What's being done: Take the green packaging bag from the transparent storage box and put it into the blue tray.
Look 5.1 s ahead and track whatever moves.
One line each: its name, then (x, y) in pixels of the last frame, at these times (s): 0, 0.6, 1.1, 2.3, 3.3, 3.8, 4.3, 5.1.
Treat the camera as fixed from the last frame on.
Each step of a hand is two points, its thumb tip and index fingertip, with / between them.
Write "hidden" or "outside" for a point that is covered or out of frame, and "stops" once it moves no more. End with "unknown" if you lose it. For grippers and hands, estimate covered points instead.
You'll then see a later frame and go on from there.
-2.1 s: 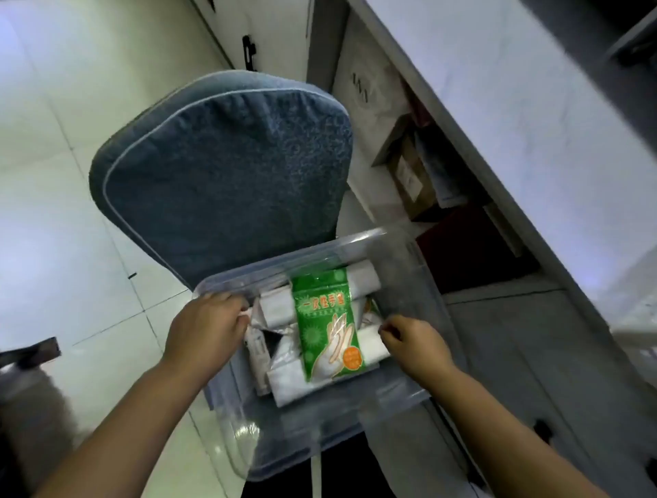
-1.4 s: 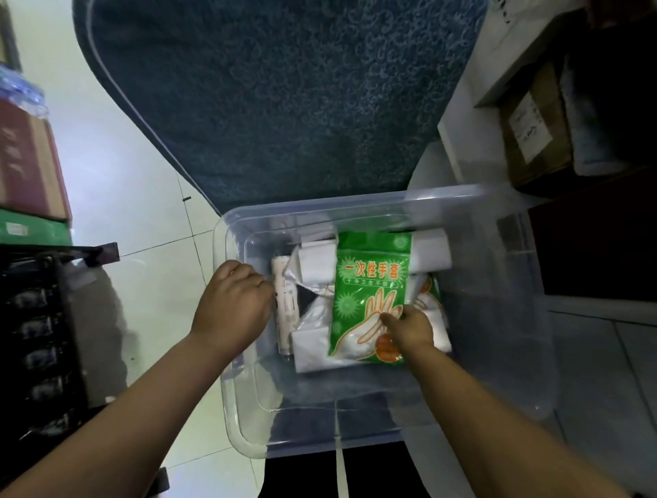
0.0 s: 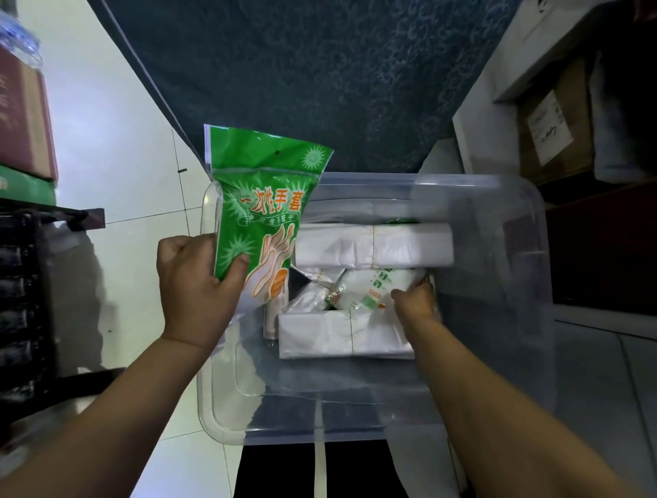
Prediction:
green disposable glove packet: (262, 216) (262, 219) (428, 179) hidden hidden hidden hidden hidden
green disposable glove packet: (376, 289) (421, 295) (640, 335) hidden hidden hidden hidden hidden
left hand: (239, 253)/(227, 257) (236, 258)/(223, 262) (395, 260)/(405, 232) unknown
right hand: (396, 291)/(413, 279) (420, 299)/(423, 308) (500, 269)/(530, 304) unknown

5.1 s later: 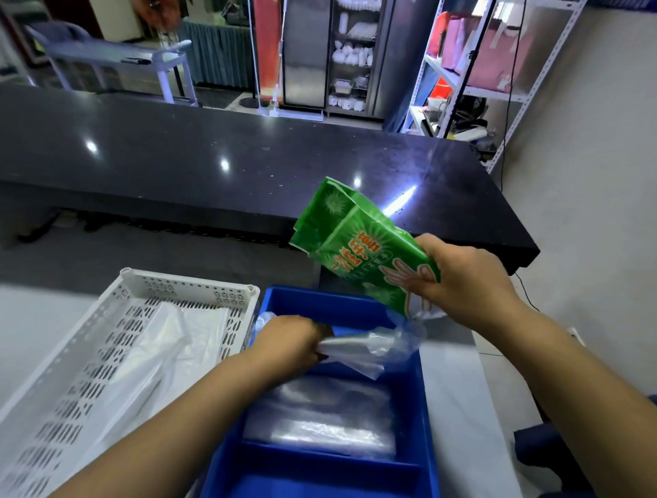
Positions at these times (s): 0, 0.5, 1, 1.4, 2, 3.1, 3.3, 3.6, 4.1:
green disposable glove packet: (354, 249) (339, 272) (326, 292) (317, 305) hidden (337, 288) stops
green disposable glove packet: (372, 257) (320, 322) (321, 324) (325, 323) (345, 313) stops
bunch of clear plastic gloves: (344, 347) (330, 409) (337, 405) (341, 397) (345, 305) (338, 340) (335, 351) (331, 347) (329, 357)
left hand: (324, 349)/(325, 336) (284, 414)/(293, 408) (289, 413)/(303, 409) (300, 401)/(308, 396) (319, 325)/(322, 314) (303, 341)/(318, 327) (296, 345)/(307, 343) (283, 352)/(301, 336) (264, 370)/(272, 365)
right hand: (402, 285)/(410, 255) (349, 329)/(346, 303) (339, 318)/(331, 269) (345, 309)/(342, 273) (365, 303)/(366, 300) (361, 344)/(352, 327) (363, 350)/(359, 345) (365, 344)/(360, 334) (362, 354)/(361, 348)

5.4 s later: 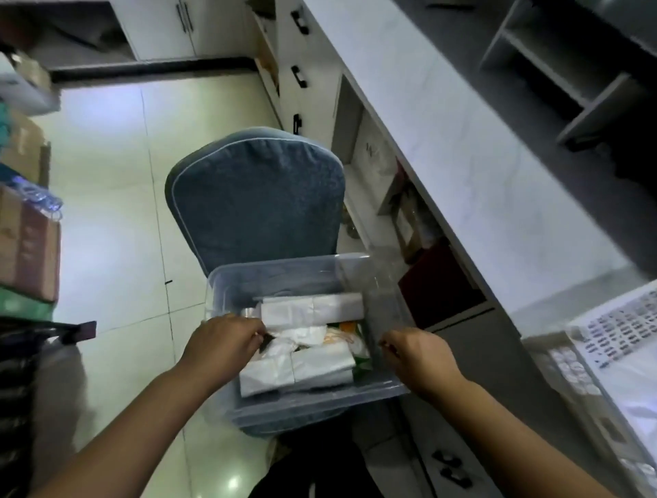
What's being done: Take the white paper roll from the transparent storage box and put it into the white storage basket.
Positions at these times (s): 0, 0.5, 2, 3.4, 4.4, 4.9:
long banded bundle of white bags: (296, 369) (287, 355) (258, 302) (609, 270) outside outside
long banded bundle of white bags: (312, 309) (312, 309) (311, 306) outside outside outside
left hand: (260, 333)/(266, 333) (224, 363)/(229, 357) (252, 325)/(256, 321) (523, 286)/(538, 289) outside outside
right hand: (382, 346)/(387, 350) (315, 351)/(306, 342) (318, 315)/(318, 294) outside outside outside

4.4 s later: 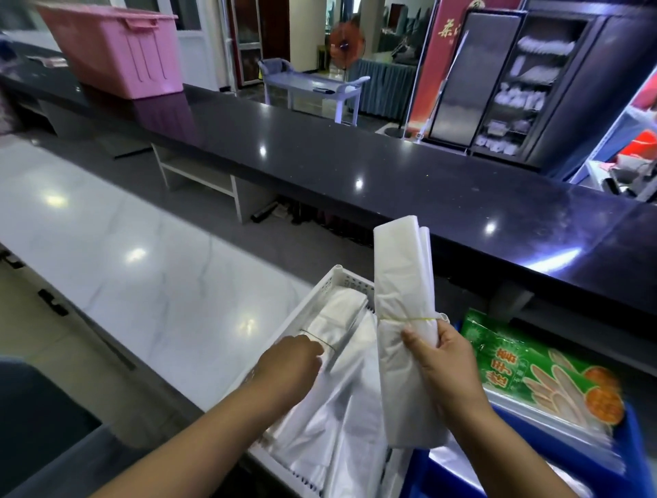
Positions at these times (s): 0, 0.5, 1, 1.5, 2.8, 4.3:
long banded bundle of white bags: (316, 344) (288, 331) stops
long banded bundle of white bags: (407, 323) (297, 282) (289, 279) (299, 290) (343, 378) (353, 396)
loose white plastic bags: (344, 416) (344, 416) (339, 391) (342, 393) (404, 379) (328, 363)
left hand: (319, 350)/(321, 352) (283, 293)/(277, 281) (278, 285)/(273, 274) (290, 297)/(286, 284) (345, 404)/(355, 354) (329, 411)/(341, 360)
right hand: (402, 328)/(405, 327) (353, 348)/(354, 343) (375, 376)/(363, 361) (372, 394)/(393, 353) (417, 366)/(424, 347) (351, 329)/(353, 304)

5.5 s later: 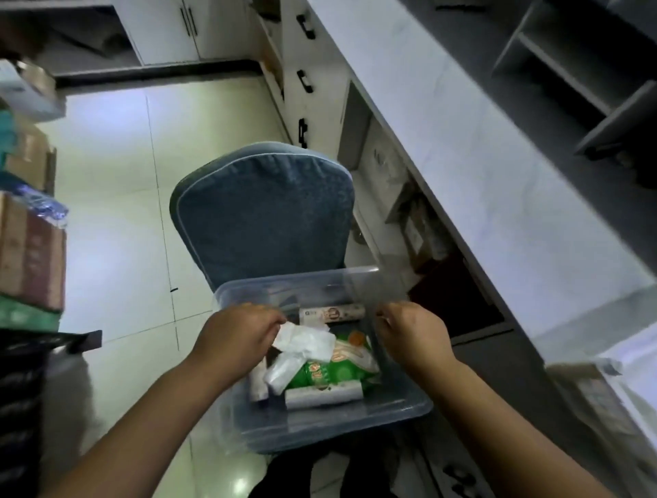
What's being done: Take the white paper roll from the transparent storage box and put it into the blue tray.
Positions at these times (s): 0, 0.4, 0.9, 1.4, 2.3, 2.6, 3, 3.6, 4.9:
short banded bundle of translucent bags: (305, 342) (305, 342) (290, 337) (295, 336) (206, 326) (207, 328) (218, 332) (277, 302) outside
short banded bundle of translucent bags: (284, 371) (284, 371) (284, 371) (282, 365) (303, 358) (304, 353) (311, 357) (304, 309) (578, 364)
left hand: (273, 329)/(282, 325) (234, 361)/(241, 357) (232, 363)/(240, 360) (270, 351)/(263, 349) (197, 316)/(199, 310) (197, 318)/(198, 314) (205, 319)/(211, 316) (242, 261)/(266, 271) (648, 296)/(655, 326)
right hand: (376, 320)/(381, 325) (340, 350)/(340, 354) (314, 343)/(324, 329) (305, 349)/(304, 341) (278, 354)/(280, 367) (273, 355)/(272, 364) (293, 362)/(294, 357) (301, 319)/(285, 305) outside

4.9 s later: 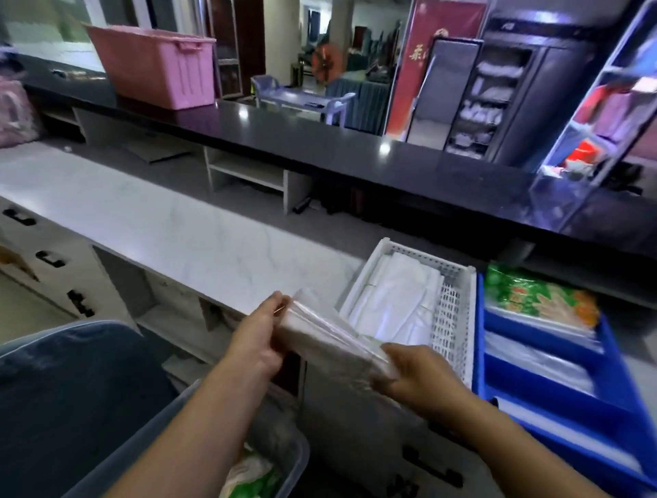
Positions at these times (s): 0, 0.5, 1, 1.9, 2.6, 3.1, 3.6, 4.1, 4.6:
short banded bundle of translucent bags: (331, 344) (521, 330) (567, 318) (636, 325) (588, 308) (537, 345) (539, 344) (549, 339) (544, 334)
short banded bundle of translucent bags: (335, 337) (512, 324) (556, 317) (630, 325) (581, 307) (529, 342) (531, 342) (541, 338) (535, 333)
flat stack of clear plastic bags: (539, 362) (539, 362) (539, 362) (551, 364) (562, 368) (568, 371) (566, 371) (552, 365) (548, 364)
left hand: (286, 289)/(299, 300) (508, 323)/(492, 326) (549, 309)/(559, 294) (531, 345)/(529, 340) (531, 352)/(525, 352) (535, 369)/(534, 363) (527, 351)/(529, 349) (519, 345)/(522, 324) (496, 352)/(506, 339)
right hand: (371, 379)/(378, 371) (561, 318)/(554, 314) (580, 329)/(558, 284) (639, 332)/(648, 329) (604, 315)/(605, 315) (554, 352)/(548, 341) (557, 342)/(541, 334) (578, 347)/(568, 344) (571, 354)/(566, 340)

